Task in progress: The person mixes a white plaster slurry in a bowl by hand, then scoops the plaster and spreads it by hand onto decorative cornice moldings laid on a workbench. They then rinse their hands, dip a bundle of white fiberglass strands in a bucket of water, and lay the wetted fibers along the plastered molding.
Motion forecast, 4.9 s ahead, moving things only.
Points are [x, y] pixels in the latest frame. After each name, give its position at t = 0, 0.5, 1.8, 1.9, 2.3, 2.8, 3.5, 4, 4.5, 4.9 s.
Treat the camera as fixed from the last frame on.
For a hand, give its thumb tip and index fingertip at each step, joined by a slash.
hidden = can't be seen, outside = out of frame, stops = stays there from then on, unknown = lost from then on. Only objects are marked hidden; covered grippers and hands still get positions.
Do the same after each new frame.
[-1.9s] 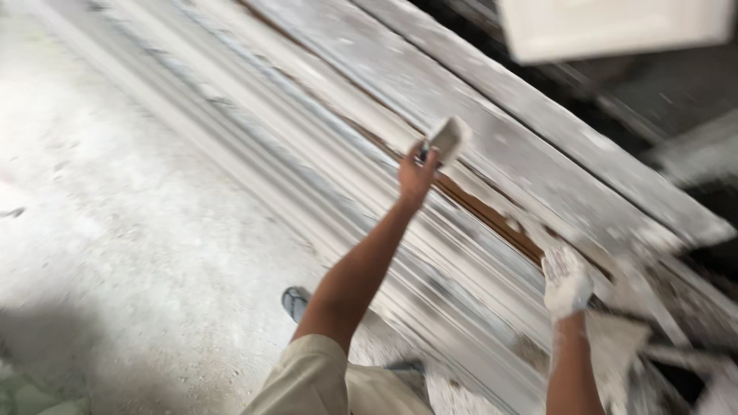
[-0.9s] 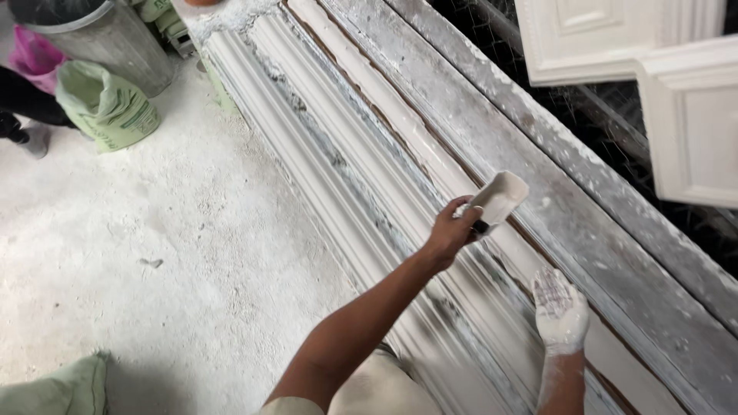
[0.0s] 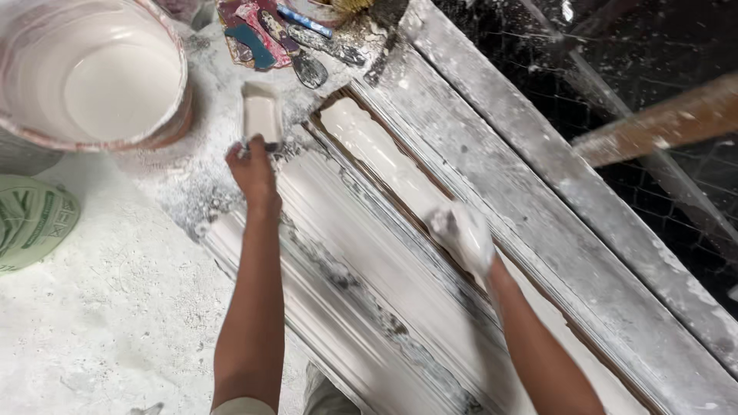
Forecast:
small plastic scoop with black handle: [262, 115] [221, 104] stops
left hand: [258, 137]/[243, 141] [252, 161]/[219, 160] [497, 275]/[457, 256] [525, 305]/[487, 286] [615, 394]/[581, 373] outside outside outside outside outside
right hand: [456, 200]/[440, 212] [393, 68]/[391, 90] [487, 276]/[476, 249] [517, 305]/[504, 278] [616, 399]/[601, 371] outside outside outside outside outside

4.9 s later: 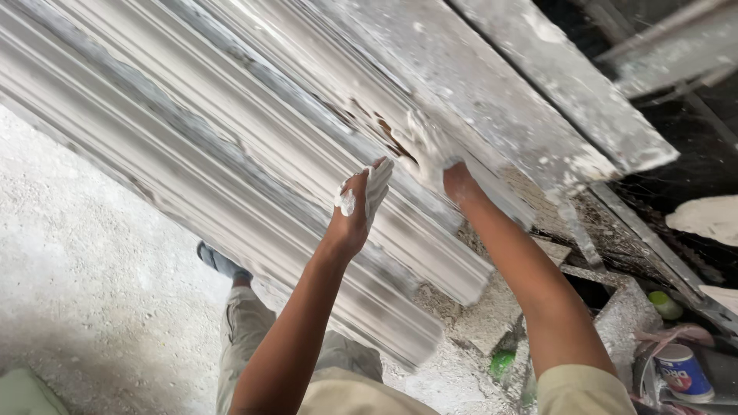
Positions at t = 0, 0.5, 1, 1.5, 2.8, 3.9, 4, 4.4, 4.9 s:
left hand: [364, 174]/[384, 162] [142, 26]/[198, 32] outside outside outside outside outside outside outside
right hand: [400, 159]/[393, 127] [244, 14]/outside outside outside outside outside outside outside outside

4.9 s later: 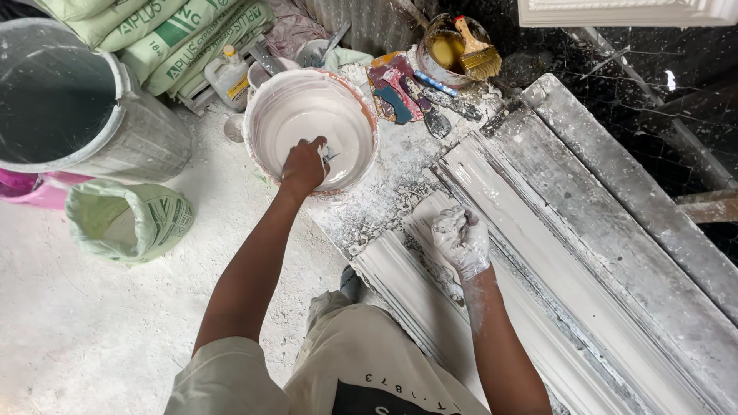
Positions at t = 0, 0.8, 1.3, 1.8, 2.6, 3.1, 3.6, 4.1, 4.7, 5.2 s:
small plastic scoop with black handle: [327, 157] [371, 97] [455, 141] [445, 144] [580, 274] outside outside outside outside outside
left hand: [325, 162]/[322, 137] [343, 108]/[351, 92] [436, 133]/[440, 127] [436, 132]/[436, 125] [581, 264]/[572, 247] outside outside outside outside outside
right hand: [461, 209]/[467, 217] [502, 237]/[506, 242] [546, 307]/[545, 318] [550, 331]/[550, 340] outside outside outside outside outside outside

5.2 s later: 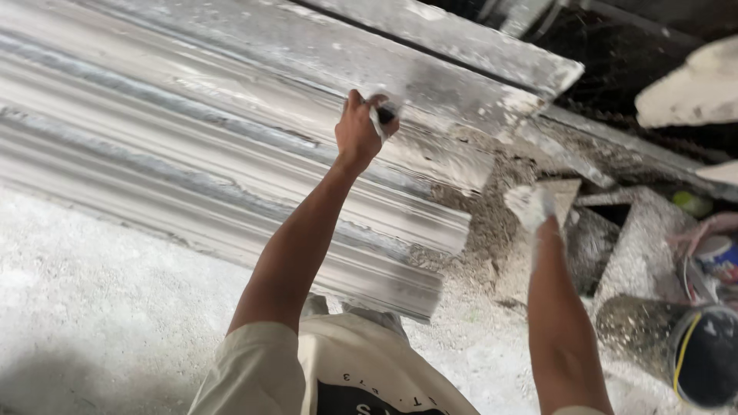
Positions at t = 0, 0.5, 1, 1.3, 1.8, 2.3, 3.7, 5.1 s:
small plastic scoop with black handle: [387, 112] [215, 69] outside outside outside outside outside hidden
left hand: [395, 124]/[387, 95] [203, 73]/[213, 67] [3, 41]/[22, 35] outside outside outside outside [239, 70]/[184, 63]
right hand: [536, 174]/[508, 181] [390, 105]/[371, 113] [140, 35]/[125, 46] [70, 17]/[58, 28] outside outside outside [226, 66]/[212, 52]

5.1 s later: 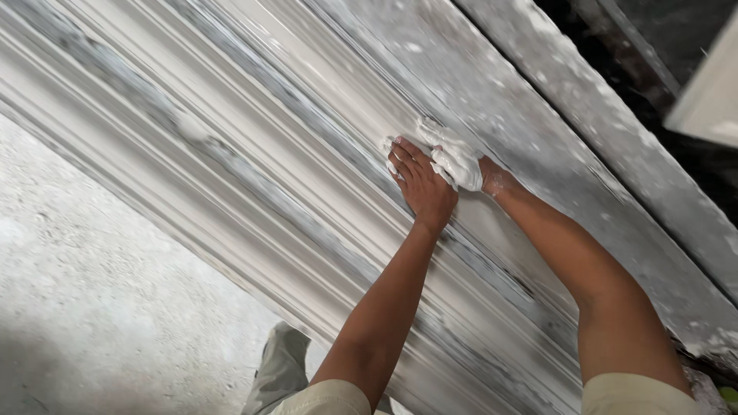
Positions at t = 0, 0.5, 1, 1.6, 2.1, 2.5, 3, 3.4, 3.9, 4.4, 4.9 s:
long plaster-coated brown cornice mold: [363, 110] [363, 110] [363, 110] [363, 110] [363, 110] [363, 110] [363, 110] [363, 110] [550, 281] [531, 264] [541, 255]
left hand: [448, 163]/[397, 133] [556, 275]/[525, 253] [610, 340]/[583, 320] outside/[656, 404] [583, 412]/[579, 384] [587, 405]/[590, 385] [601, 411]/[594, 388] outside/[605, 388] [610, 352]/[599, 350] [592, 342]/[583, 339] [600, 333]/[589, 330]
right hand: [437, 154]/[423, 129] [558, 269]/[545, 245] [663, 406]/[642, 364] [655, 303]/[660, 327] [682, 321]/[665, 344] [680, 357]/[627, 336] [666, 350]/[619, 328] [621, 351]/[596, 334] [646, 322]/[630, 310] [625, 322]/[615, 311] [615, 319]/[598, 314]

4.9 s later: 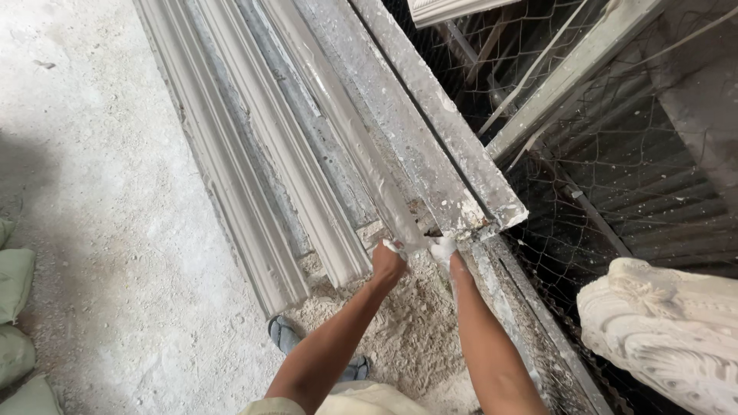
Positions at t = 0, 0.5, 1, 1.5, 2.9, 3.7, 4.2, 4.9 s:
left hand: [400, 237]/[399, 243] [398, 262]/[395, 259] [401, 268]/[394, 271] [400, 253]/[398, 252] outside outside outside outside
right hand: [416, 229]/[409, 230] [416, 222]/[418, 227] [413, 222]/[416, 227] [418, 223]/[423, 231] outside outside outside outside

